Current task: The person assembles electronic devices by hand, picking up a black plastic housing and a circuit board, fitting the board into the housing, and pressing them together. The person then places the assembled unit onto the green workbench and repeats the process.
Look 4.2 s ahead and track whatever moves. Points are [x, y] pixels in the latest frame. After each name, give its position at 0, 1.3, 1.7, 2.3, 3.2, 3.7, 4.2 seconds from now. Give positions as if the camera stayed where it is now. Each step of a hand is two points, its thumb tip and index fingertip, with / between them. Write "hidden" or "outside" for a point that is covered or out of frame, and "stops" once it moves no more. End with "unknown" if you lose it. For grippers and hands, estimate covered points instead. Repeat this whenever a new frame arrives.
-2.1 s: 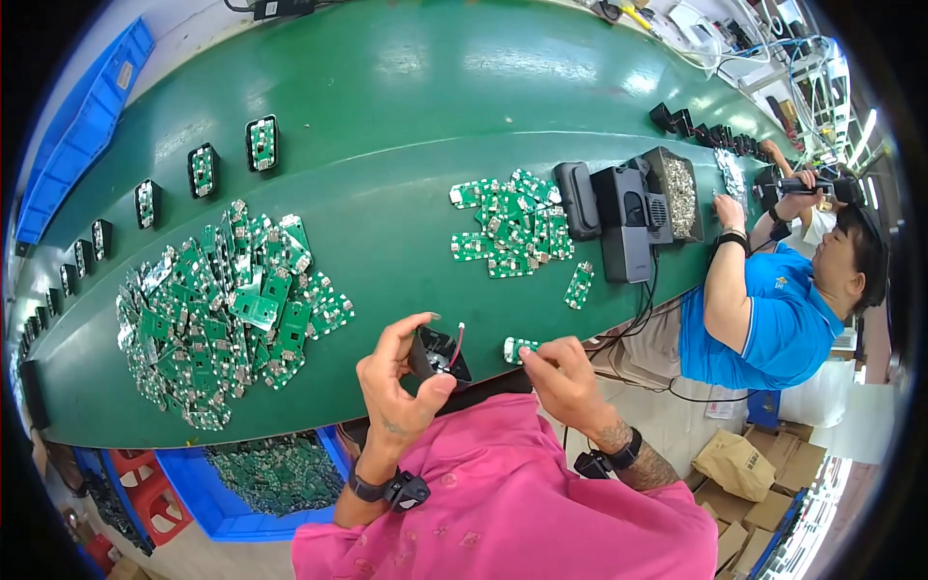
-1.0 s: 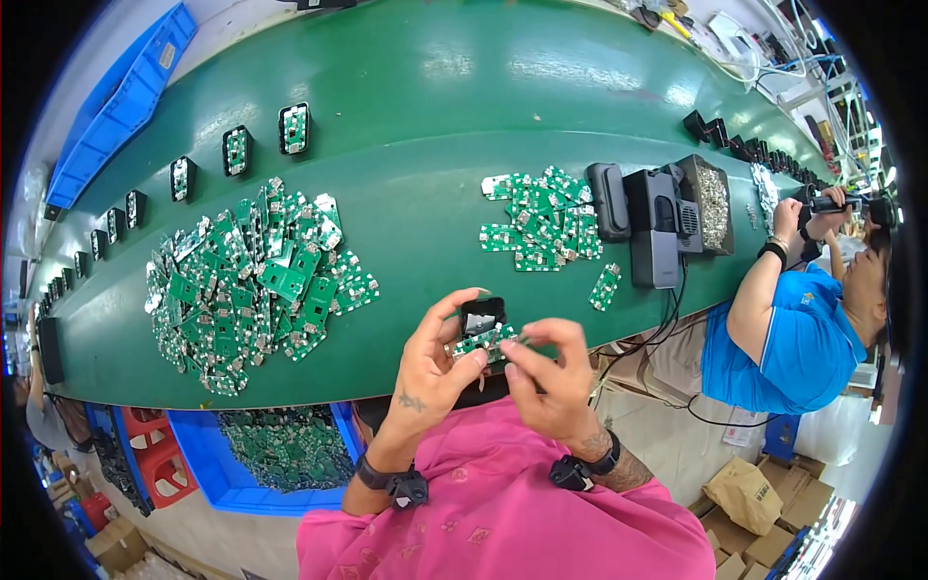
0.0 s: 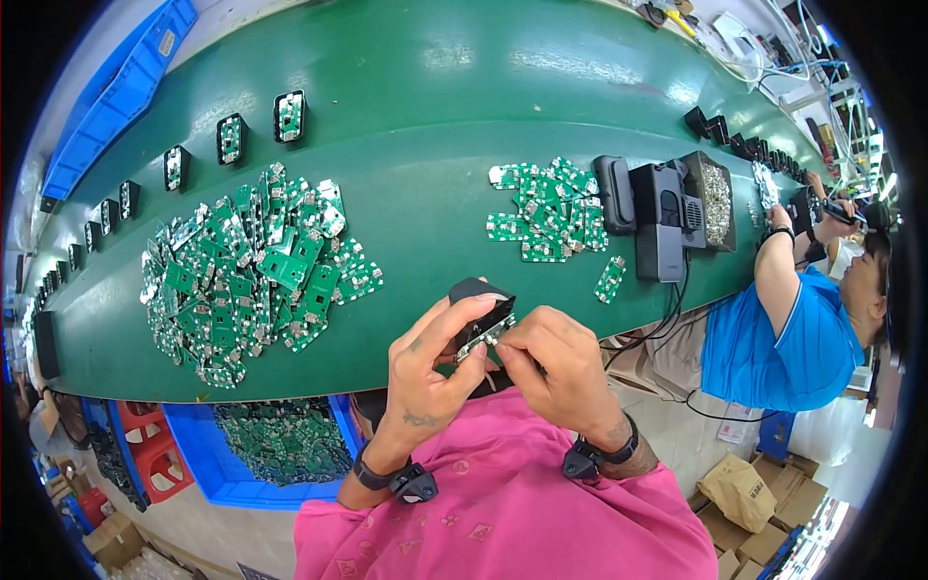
black plastic housing: [480, 309] [463, 300] [449, 304] [450, 296] [466, 310] [475, 308] [421, 287]
green circuit board: [486, 335] [470, 318] [453, 324] [454, 303] [468, 311] [476, 306] [421, 287]
left hand: [478, 346]/[483, 294] [469, 332]/[446, 278] [446, 317]/[432, 278] [440, 319]/[429, 273] [454, 311]/[449, 277] [461, 310]/[458, 279] [394, 281]/[409, 257]
right hand: [504, 349]/[509, 346] [472, 325]/[473, 328] [466, 340]/[473, 343] [468, 321]/[484, 329] [480, 325]/[477, 265] [481, 309]/[467, 264] [432, 268]/[427, 274]

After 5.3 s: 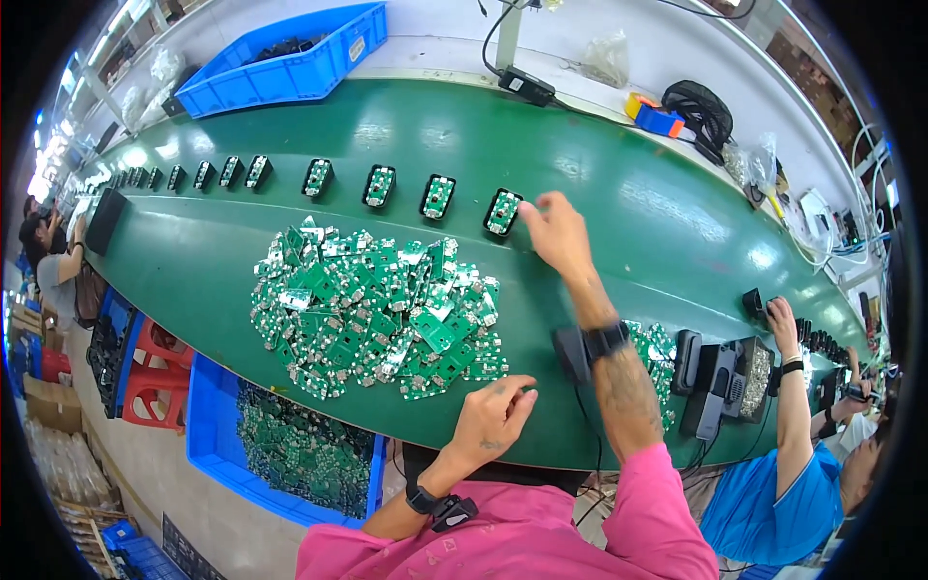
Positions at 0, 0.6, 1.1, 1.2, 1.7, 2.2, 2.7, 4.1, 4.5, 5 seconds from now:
right hand: [525, 216]/[538, 217] [655, 391]/[637, 431] [660, 387]/[648, 430] [661, 387]/[650, 430] [661, 389]/[654, 429] [542, 418]/[550, 428] [547, 408]/[553, 423] [515, 402]/[519, 408] [514, 404]/[521, 411] [529, 399]/[538, 402]

